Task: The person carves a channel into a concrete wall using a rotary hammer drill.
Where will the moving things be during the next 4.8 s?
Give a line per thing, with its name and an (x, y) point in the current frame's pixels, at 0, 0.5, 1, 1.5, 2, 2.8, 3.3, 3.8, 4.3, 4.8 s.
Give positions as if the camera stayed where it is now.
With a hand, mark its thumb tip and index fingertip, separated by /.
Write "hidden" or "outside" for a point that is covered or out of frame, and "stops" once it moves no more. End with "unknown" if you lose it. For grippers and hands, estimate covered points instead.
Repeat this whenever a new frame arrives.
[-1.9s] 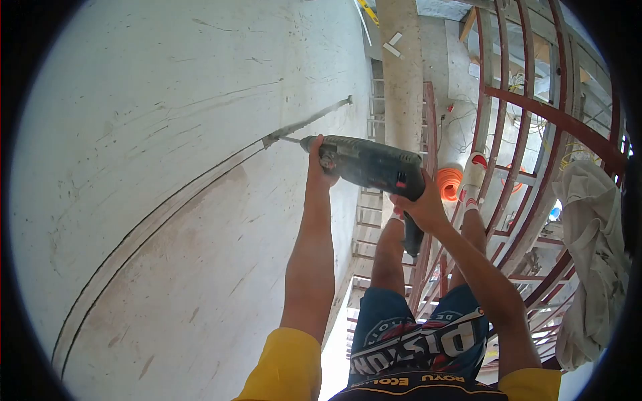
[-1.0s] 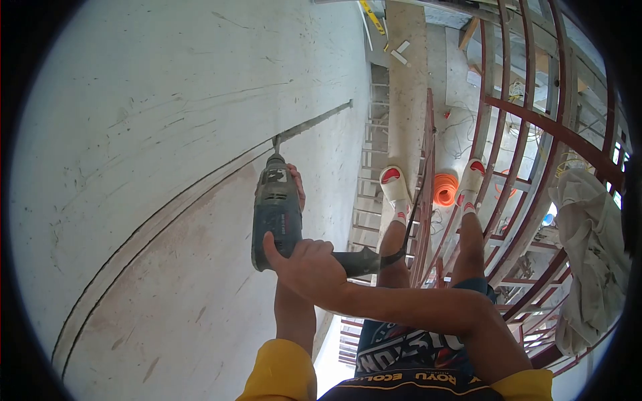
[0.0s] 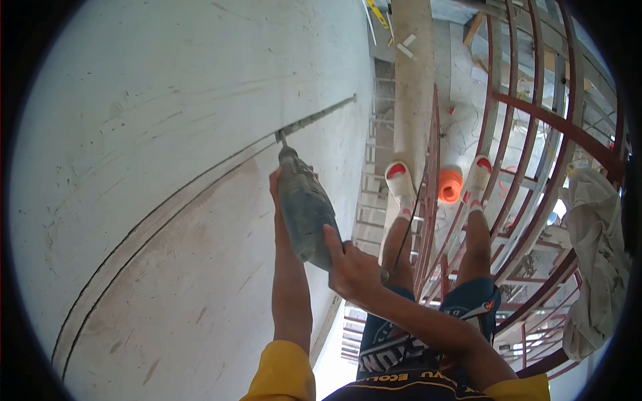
dark blue rotary hammer drill: (305, 211) (317, 211) (356, 204) (346, 204) (310, 214) (326, 169) (288, 186) (362, 176) (381, 172) (347, 155)
left hand: (275, 165)/(305, 165) (286, 168)/(316, 172) (324, 156)/(333, 168) (315, 159)/(321, 171) (280, 169)/(308, 168) (284, 156)/(309, 137) (274, 171)/(285, 149) (317, 145)/(336, 144) (341, 139)/(352, 143) (307, 132)/(331, 129)
right hand: (334, 264)/(328, 225) (346, 272)/(346, 228) (373, 257)/(401, 219) (360, 255)/(388, 219) (343, 269)/(333, 226) (381, 197)/(349, 157) (322, 224)/(283, 193) (390, 223)/(396, 178) (401, 206)/(419, 173) (370, 190)/(380, 147)

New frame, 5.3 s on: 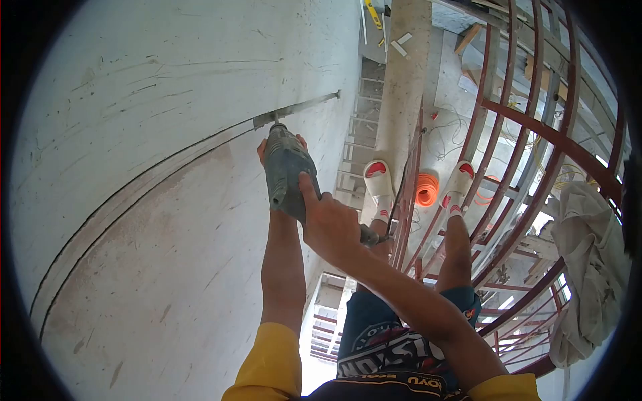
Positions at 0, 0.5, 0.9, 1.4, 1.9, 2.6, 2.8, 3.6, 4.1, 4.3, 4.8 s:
dark blue rotary hammer drill: (288, 172) (334, 179) (338, 171) (303, 174) (365, 154) (371, 74) (344, 55) (356, 64) (353, 68) (347, 64) (341, 87)
left hand: (263, 140)/(291, 139) (301, 138)/(322, 143) (305, 132)/(320, 137) (284, 137)/(307, 141) (325, 123)/(339, 126) (316, 78)/(328, 77) (295, 75)/(310, 66) (301, 75)/(318, 68) (304, 77)/(320, 68) (301, 77)/(316, 70) (295, 84)/(309, 79)
right hand: (310, 217)/(307, 175) (346, 227)/(369, 186) (352, 214)/(376, 178) (318, 218)/(330, 185) (381, 187)/(403, 154) (405, 86)/(403, 71) (385, 53)/(384, 41) (388, 75)/(384, 47) (383, 66)/(382, 50) (377, 60)/(379, 49) (370, 90)/(371, 75)

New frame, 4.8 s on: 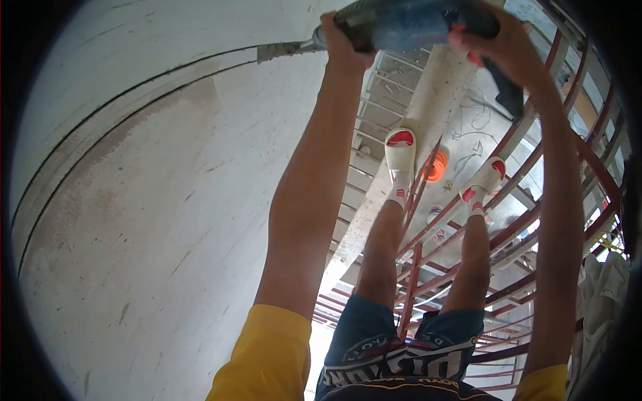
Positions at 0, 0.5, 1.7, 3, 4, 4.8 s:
dark blue rotary hammer drill: (403, 23) (458, 61) (396, 14) (420, 39) (419, 83) (363, 115)
left hand: (330, 7)/(351, 6) (376, 23)/(399, 24) (336, 13)/(356, 10) (362, 23)/(378, 25) (375, 46)/(380, 57) (348, 64)/(353, 77)
right hand: (456, 41)/(458, 22) (507, 122)/(521, 83) (433, 28)/(447, 26) (449, 58)/(459, 53) (436, 114)/(446, 112) (358, 147)/(390, 141)

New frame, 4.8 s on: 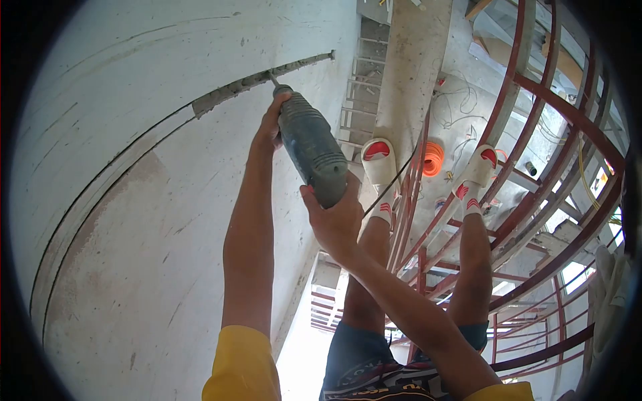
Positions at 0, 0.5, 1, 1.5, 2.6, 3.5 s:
dark blue rotary hammer drill: (311, 146) (290, 142) (316, 151) (285, 142) (320, 148) (371, 20)
left hand: (287, 92)/(299, 103) (274, 95)/(292, 106) (292, 97)/(303, 109) (270, 92)/(288, 108) (283, 106)/(315, 106) (313, 26)/(334, 30)
right hand: (304, 187)/(342, 169) (284, 197)/(323, 171) (313, 195)/(350, 177) (278, 195)/(315, 169) (343, 200)/(358, 162) (396, 19)/(410, 16)

